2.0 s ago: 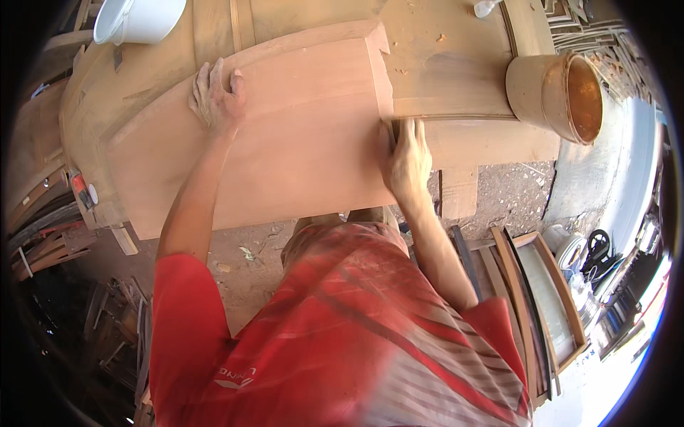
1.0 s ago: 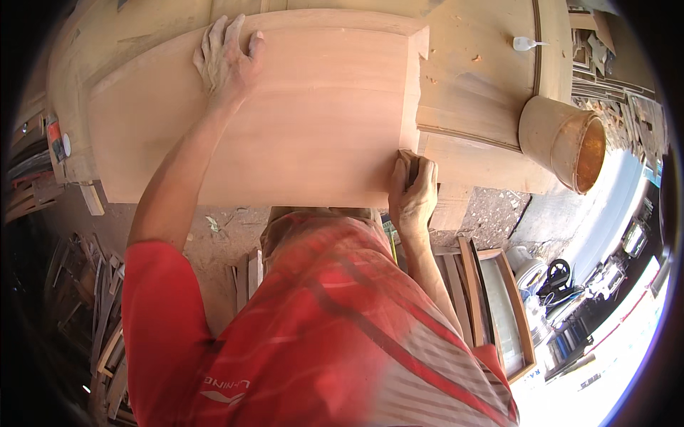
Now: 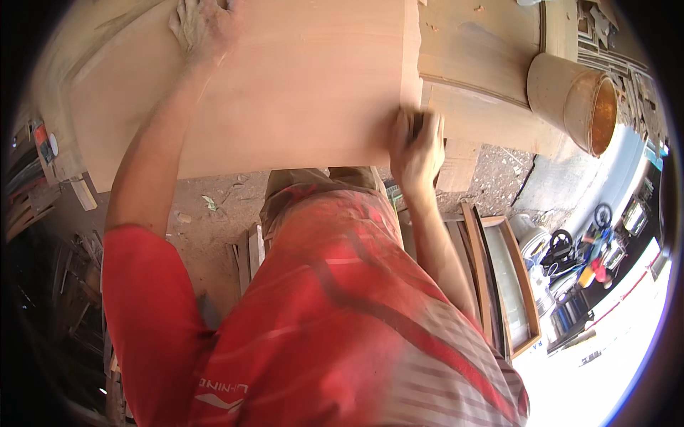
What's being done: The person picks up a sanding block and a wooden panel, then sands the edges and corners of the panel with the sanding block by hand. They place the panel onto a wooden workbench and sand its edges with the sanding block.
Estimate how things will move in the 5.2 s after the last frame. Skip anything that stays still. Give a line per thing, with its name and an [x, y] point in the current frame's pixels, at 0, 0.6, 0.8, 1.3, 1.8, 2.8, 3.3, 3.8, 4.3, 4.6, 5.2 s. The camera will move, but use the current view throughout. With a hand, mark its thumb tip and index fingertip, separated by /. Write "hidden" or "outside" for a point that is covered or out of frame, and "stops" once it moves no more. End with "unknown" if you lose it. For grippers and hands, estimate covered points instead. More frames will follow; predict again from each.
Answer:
wooden panel: [262, 80] [267, 70] [256, 76] [253, 69] [268, 68] [269, 78] [263, 76] [243, 103] [253, 90] [253, 90] [206, 95]
sanding block: [415, 122] outside [417, 55] outside outside hidden hidden [387, 169] [303, 152] [340, 152] [281, 159]
left hand: outside outside outside outside outside outside outside outside [173, 177]/[156, 188] [228, 201]/[217, 202] [123, 173]/[122, 173]
right hand: [400, 98]/[416, 95] outside [403, 31]/[418, 35] outside outside [414, 15]/[428, 19] outside [386, 169]/[390, 155] [307, 156]/[302, 144] [327, 151]/[325, 143] [274, 156]/[262, 148]

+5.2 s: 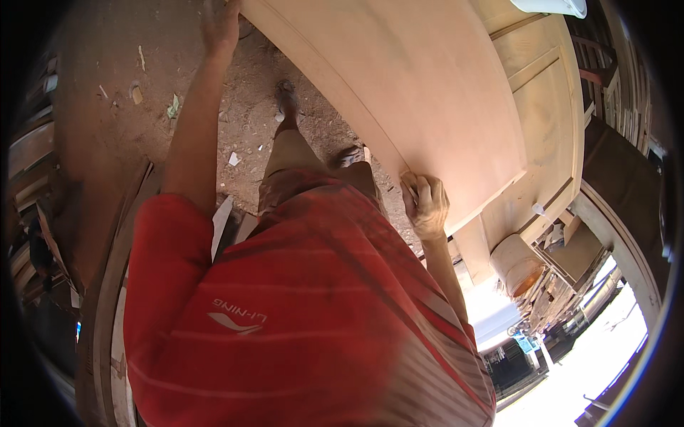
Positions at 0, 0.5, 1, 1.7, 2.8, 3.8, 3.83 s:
wooden panel: [422, 91] [418, 69] [367, 5] outside outside [398, 57] [406, 60]
sanding block: [410, 184] [389, 148] [313, 44] outside outside [384, 135] [381, 134]
right hand: [399, 173]/[410, 166] [375, 140]/[388, 133] [293, 42]/[306, 34] outside outside [364, 126]/[375, 120] [369, 133]/[380, 128]

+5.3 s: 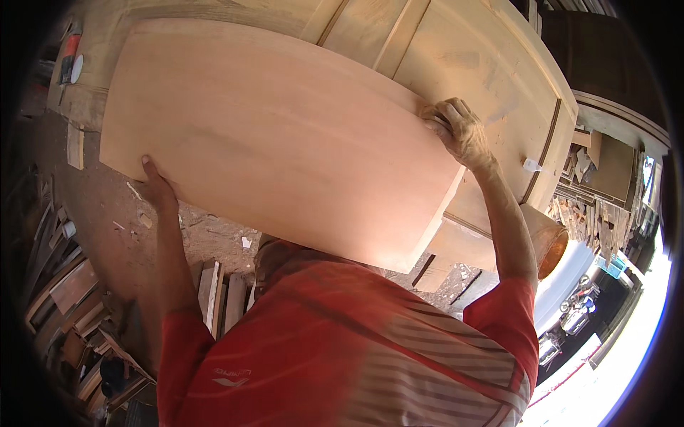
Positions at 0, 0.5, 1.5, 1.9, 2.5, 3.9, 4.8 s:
wooden panel: [280, 133] [272, 137] [184, 106] [178, 103] [209, 119] [270, 130] [135, 158]
sanding block: [434, 115] [405, 94] [169, 12] [169, 11] [166, 22] [525, 180] [127, 204]
left hand: [145, 155]/[140, 157] [145, 153]/[142, 161] [172, 160]/[159, 173] [177, 163]/[155, 174] [157, 166]/[155, 179] [141, 158]/[137, 167] [140, 222]/[114, 196]
right hand: [431, 120]/[437, 113] [394, 98]/[404, 90] [161, 19]/[172, 7] [164, 20]/[171, 9] [163, 27]/[168, 18] [520, 176]/[520, 172] [124, 200]/[137, 191]

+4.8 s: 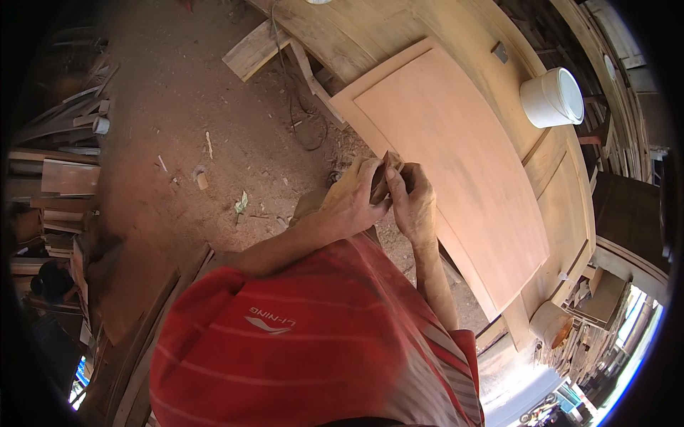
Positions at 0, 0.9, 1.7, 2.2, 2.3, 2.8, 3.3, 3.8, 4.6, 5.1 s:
wooden panel: [460, 160] [455, 151] [460, 133] stops
sanding block: [387, 175] [353, 91] [427, 44] [431, 40] [437, 42] [433, 46] [434, 47] [439, 41] [401, 62] [425, 50]
left hand: [389, 199]/[385, 159] [364, 102]/[357, 90] [437, 51]/[430, 42] [440, 47]/[434, 40] [441, 52]/[435, 43] [439, 55]/[434, 46] [440, 56]/[437, 45] [441, 53]/[435, 43] [407, 68]/[400, 62] [434, 57]/[425, 48]
right hand: [393, 170]/[399, 173] [470, 159]/[488, 169] [470, 152]/[490, 154] [471, 149]/[489, 152] [470, 153]/[489, 154] [473, 153]/[491, 156] [471, 151]/[490, 154] [473, 148]/[491, 152] stops

